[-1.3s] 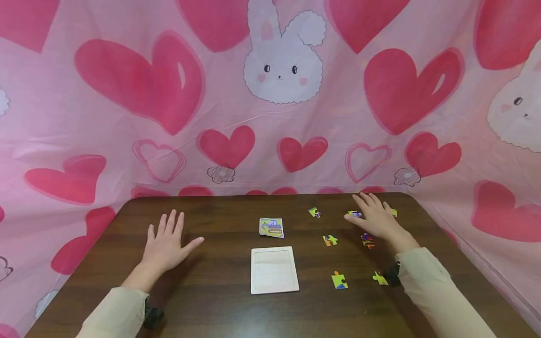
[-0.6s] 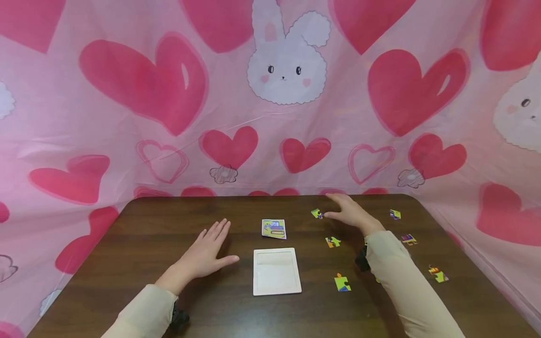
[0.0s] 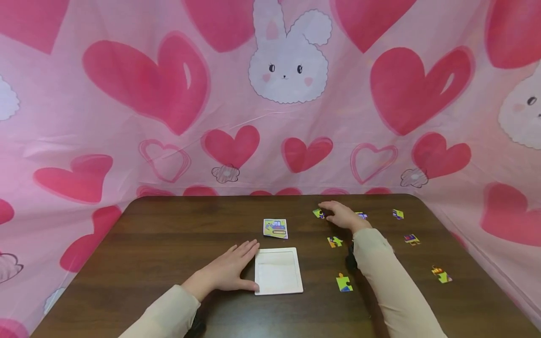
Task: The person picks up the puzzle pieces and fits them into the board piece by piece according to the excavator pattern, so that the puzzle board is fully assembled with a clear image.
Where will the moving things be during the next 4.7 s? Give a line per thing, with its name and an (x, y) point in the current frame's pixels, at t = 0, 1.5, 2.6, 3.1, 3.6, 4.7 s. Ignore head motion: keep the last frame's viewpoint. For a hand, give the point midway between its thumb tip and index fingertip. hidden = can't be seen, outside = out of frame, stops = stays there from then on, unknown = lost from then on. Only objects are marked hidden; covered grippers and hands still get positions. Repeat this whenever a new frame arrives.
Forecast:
green puzzle piece with excavator arm joint: (319, 214) (313, 213) (264, 260) stops
right hand: (324, 212) (318, 215) (266, 261) (265, 264) (264, 264) (272, 251)

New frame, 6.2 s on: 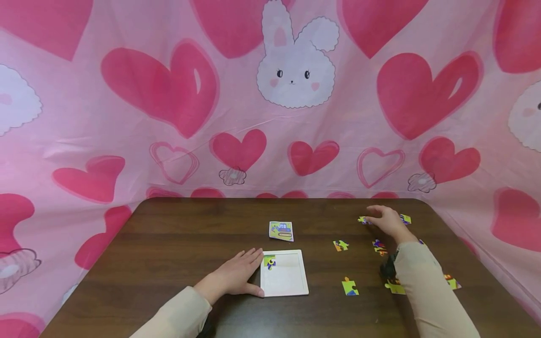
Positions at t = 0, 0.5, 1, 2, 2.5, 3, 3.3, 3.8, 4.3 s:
green puzzle piece with blue excavator cab: (364, 220) (365, 220) (365, 220) (353, 207) (321, 207) (294, 233) (284, 250) (280, 259) (280, 260)
right hand: (369, 214) (371, 223) (371, 223) (358, 211) (326, 212) (297, 238) (287, 255) (283, 263) (283, 265)

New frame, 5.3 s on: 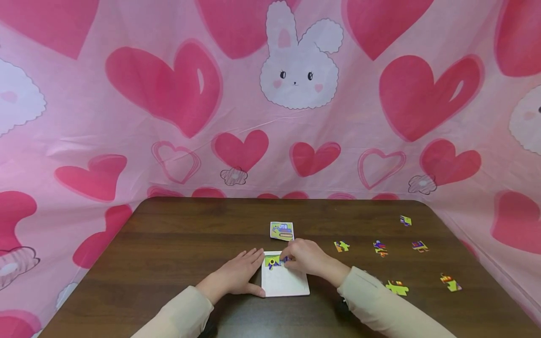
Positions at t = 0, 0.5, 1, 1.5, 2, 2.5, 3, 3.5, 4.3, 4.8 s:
green corner puzzle piece with blue edge detail: (406, 221) (406, 221) (406, 221) (406, 221) (406, 221) (407, 221) (401, 226) (400, 227) (397, 226) (375, 211)
right hand: (282, 266) (296, 241) (350, 196) (397, 196) (414, 219) (411, 228) (405, 232) (403, 232) (400, 230) (378, 213)

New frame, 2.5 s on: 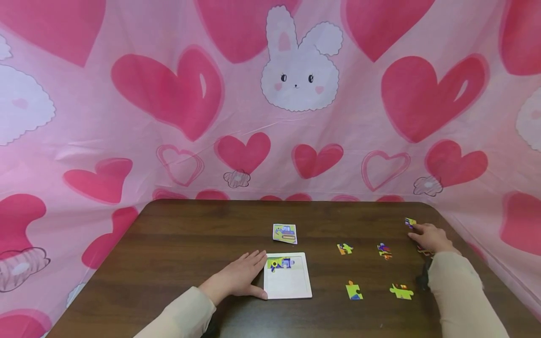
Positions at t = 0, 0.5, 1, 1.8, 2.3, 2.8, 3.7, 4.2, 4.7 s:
green corner puzzle piece with blue edge detail: (411, 223) (404, 228) (404, 229) (401, 228) (377, 212) (341, 217) (300, 258) (299, 263) (297, 263)
right hand: (416, 231) (410, 234) (408, 235) (404, 232) (381, 215) (344, 223) (299, 266) (295, 270) (293, 272)

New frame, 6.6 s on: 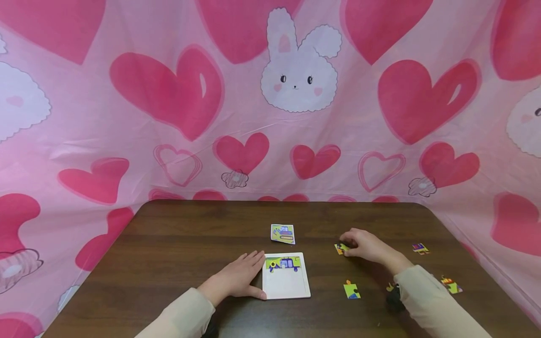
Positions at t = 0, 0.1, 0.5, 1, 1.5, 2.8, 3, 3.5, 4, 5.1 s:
green puzzle piece with orange excavator bucket: (341, 249) (341, 249) (343, 249) (333, 245) (300, 259) (272, 274) stops
right hand: (343, 251) (345, 252) (346, 253) (337, 249) (303, 264) (275, 281) (276, 280) (278, 275) (309, 245) (382, 249)

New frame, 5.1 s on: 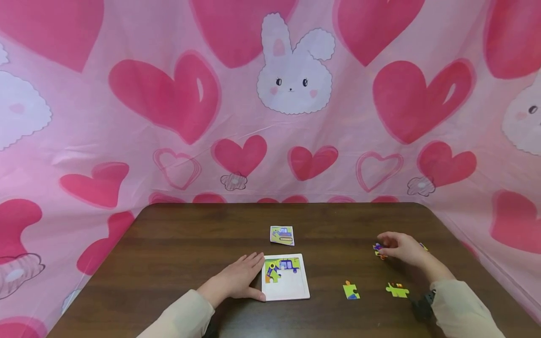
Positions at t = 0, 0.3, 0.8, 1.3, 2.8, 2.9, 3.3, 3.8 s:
purple, red and orange puzzle piece: (380, 251) (381, 251) (382, 252) (366, 244) (287, 275) stops
right hand: (381, 249) (386, 256) (387, 257) (372, 248) (290, 278) (289, 278) stops

